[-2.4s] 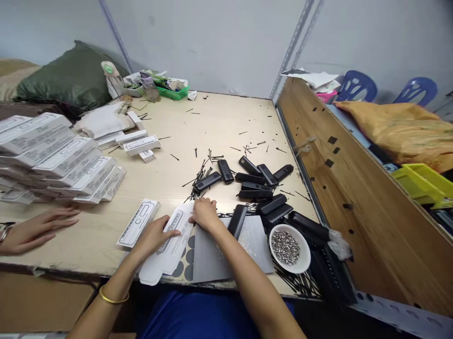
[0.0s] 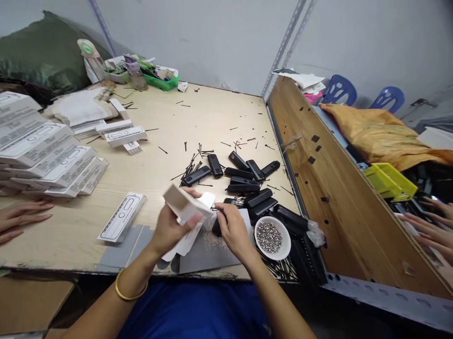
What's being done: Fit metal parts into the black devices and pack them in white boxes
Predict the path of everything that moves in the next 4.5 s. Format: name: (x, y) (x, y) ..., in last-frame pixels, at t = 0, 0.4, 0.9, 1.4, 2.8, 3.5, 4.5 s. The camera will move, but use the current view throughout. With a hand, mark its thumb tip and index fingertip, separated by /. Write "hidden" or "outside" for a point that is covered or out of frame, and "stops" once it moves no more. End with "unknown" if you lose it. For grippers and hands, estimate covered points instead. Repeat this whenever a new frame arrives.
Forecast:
white printed box: (185, 205) (181, 218) (184, 219) (214, 218) (224, 215) (151, 224) (128, 218)
black oblong device: (220, 220) (235, 205) (185, 213) (216, 214) hidden hidden hidden
left hand: (202, 217)/(194, 197) (198, 220)/(188, 202) (198, 224)/(189, 202) (226, 225)/(213, 199) (232, 223)/(221, 198) (171, 212)/(161, 198) (196, 172)/(193, 166)
right hand: (222, 214)/(214, 209) (233, 213)/(233, 199) (221, 197)/(218, 196) (239, 193)/(239, 195) (231, 204)/(228, 202) (257, 218)/(255, 212) (263, 232)/(262, 234)

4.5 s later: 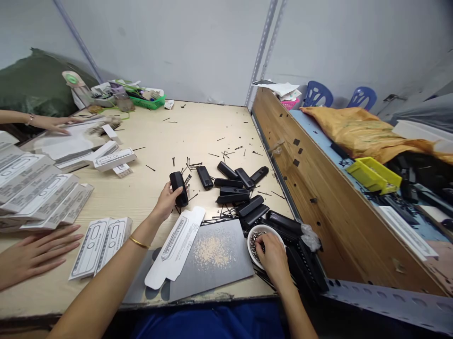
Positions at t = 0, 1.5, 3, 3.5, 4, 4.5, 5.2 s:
white printed box: (175, 247) (175, 247) (187, 281) (191, 267) (191, 292) (200, 263) (183, 238)
black oblong device: (179, 189) (204, 227) hidden hidden hidden hidden (222, 216)
left hand: (184, 188)/(181, 182) (203, 221)/(206, 215) (189, 239)/(201, 237) (201, 238)/(199, 216) (207, 250)/(196, 220) (200, 242)/(196, 213) (188, 245)/(184, 223)
right hand: (258, 242)/(257, 245) (225, 239)/(224, 241) (196, 220)/(206, 220) (210, 217)/(212, 215) (211, 227)/(214, 229) (219, 222)/(219, 220) (222, 210)/(229, 199)

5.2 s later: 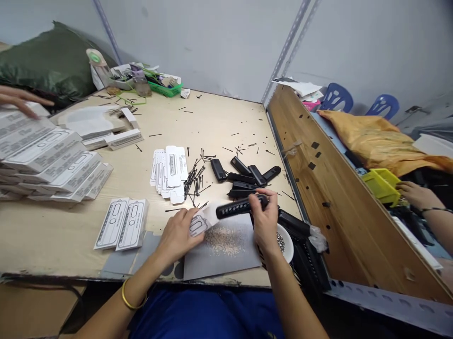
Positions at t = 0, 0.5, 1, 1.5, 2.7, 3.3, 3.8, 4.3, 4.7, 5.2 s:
white printed box: (199, 223) (193, 210) (210, 217) (216, 216) (215, 220) (146, 227) stops
stack of flat white boxes: (169, 172) (169, 172) (169, 172) (169, 172) (169, 172) (171, 171) (183, 189) stops
black oblong device: (241, 206) (196, 204) (211, 211) (217, 210) hidden hidden hidden hidden hidden hidden
black oblong device: (218, 170) (218, 170) (218, 170) (218, 170) (218, 170) (218, 170) (218, 170) (220, 163) (217, 197) (213, 213)
left hand: (203, 230)/(199, 210) (201, 217)/(192, 199) (216, 222)/(208, 197) (220, 223)/(213, 198) (218, 221)/(212, 206) (177, 186)/(165, 172) (186, 198)/(188, 185) (229, 169)/(216, 153) (216, 193)/(217, 189) (212, 210)/(216, 206)
right hand: (241, 201)/(246, 192) (224, 197)/(220, 194) (236, 197)/(236, 199) (228, 207)/(229, 204) (221, 225)/(220, 210) (264, 228)/(259, 228) (264, 233)/(261, 234) (271, 232)/(267, 232) (256, 227)/(254, 225) (236, 225)/(233, 226)

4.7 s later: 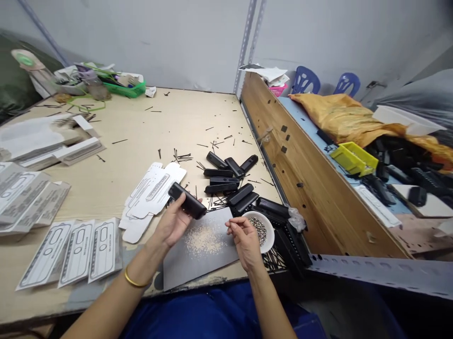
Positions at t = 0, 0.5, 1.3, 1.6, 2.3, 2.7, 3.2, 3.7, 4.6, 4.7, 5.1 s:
white printed box: (164, 188) (164, 188) (164, 188) (164, 188) (163, 184) (159, 211) (159, 230) (179, 238) (176, 271) (173, 277) (159, 233)
black oblong device: (188, 201) (185, 218) (188, 218) (192, 210) (210, 214) (210, 214) (210, 214) (210, 214) (210, 214) (210, 214) (211, 201)
left hand: (187, 196)/(189, 192) (185, 214)/(189, 210) (189, 215)/(193, 211) (195, 214)/(194, 206) (178, 191)/(170, 177) (172, 203)/(162, 193) (174, 220)/(190, 215) (189, 209)/(189, 196) (199, 225)/(182, 202) unknown
right hand: (232, 224)/(231, 222) (210, 226)/(209, 227) (213, 231)/(210, 233) (222, 227)/(220, 227) (234, 217)/(233, 220) (184, 200)/(184, 192) (189, 203)/(197, 204) (201, 208)/(197, 199) (200, 217)/(197, 219) (200, 222)/(200, 220) (198, 223)/(201, 213)

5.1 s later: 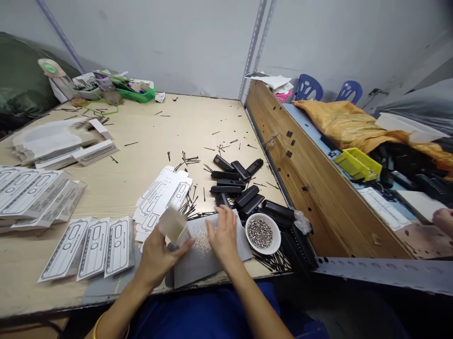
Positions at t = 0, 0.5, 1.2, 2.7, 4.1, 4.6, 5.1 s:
white printed box: (174, 229) (199, 235) (193, 218) (98, 232) (65, 252) stops
black oblong device: (222, 201) (216, 230) (194, 212) hidden hidden hidden hidden
black oblong device: (226, 189) (226, 189) (226, 189) (226, 189) (213, 216) (216, 211) (203, 211)
left hand: (193, 241)/(182, 222) (195, 240)/(191, 220) (203, 221)/(191, 198) (135, 217)/(115, 212) (208, 212)/(211, 210) (211, 210)/(208, 204) (221, 223)/(216, 206)
right hand: (208, 221)/(210, 213) (218, 210)/(219, 220) unknown

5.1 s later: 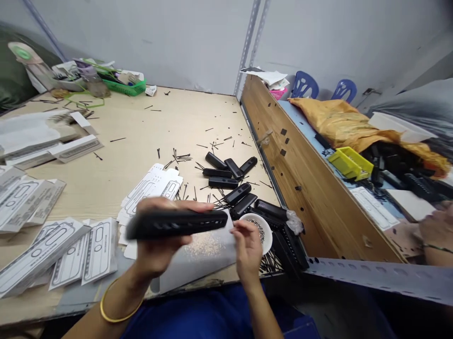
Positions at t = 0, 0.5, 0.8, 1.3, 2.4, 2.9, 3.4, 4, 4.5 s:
white printed box: (166, 192) (166, 192) (158, 197) (157, 203) (183, 243) (192, 230) (185, 242) (182, 264) (185, 260)
black oblong device: (177, 223) (205, 215) (191, 200) stops
left hand: (208, 229)/(204, 210) (216, 213)/(212, 207) (173, 203)/(162, 189) (172, 207)/(161, 190) (196, 230)/(208, 225) (205, 233)/(193, 201) (206, 230)/(195, 193) (211, 238)/(195, 201) (209, 241)/(191, 203)
right hand: (237, 232)/(236, 227) (240, 215)/(238, 216) (186, 196)/(185, 196) (180, 191)/(185, 190) (203, 210)/(208, 204) (204, 204)/(218, 211) (205, 214)/(206, 199) (205, 214)/(204, 211) (201, 223)/(196, 223)

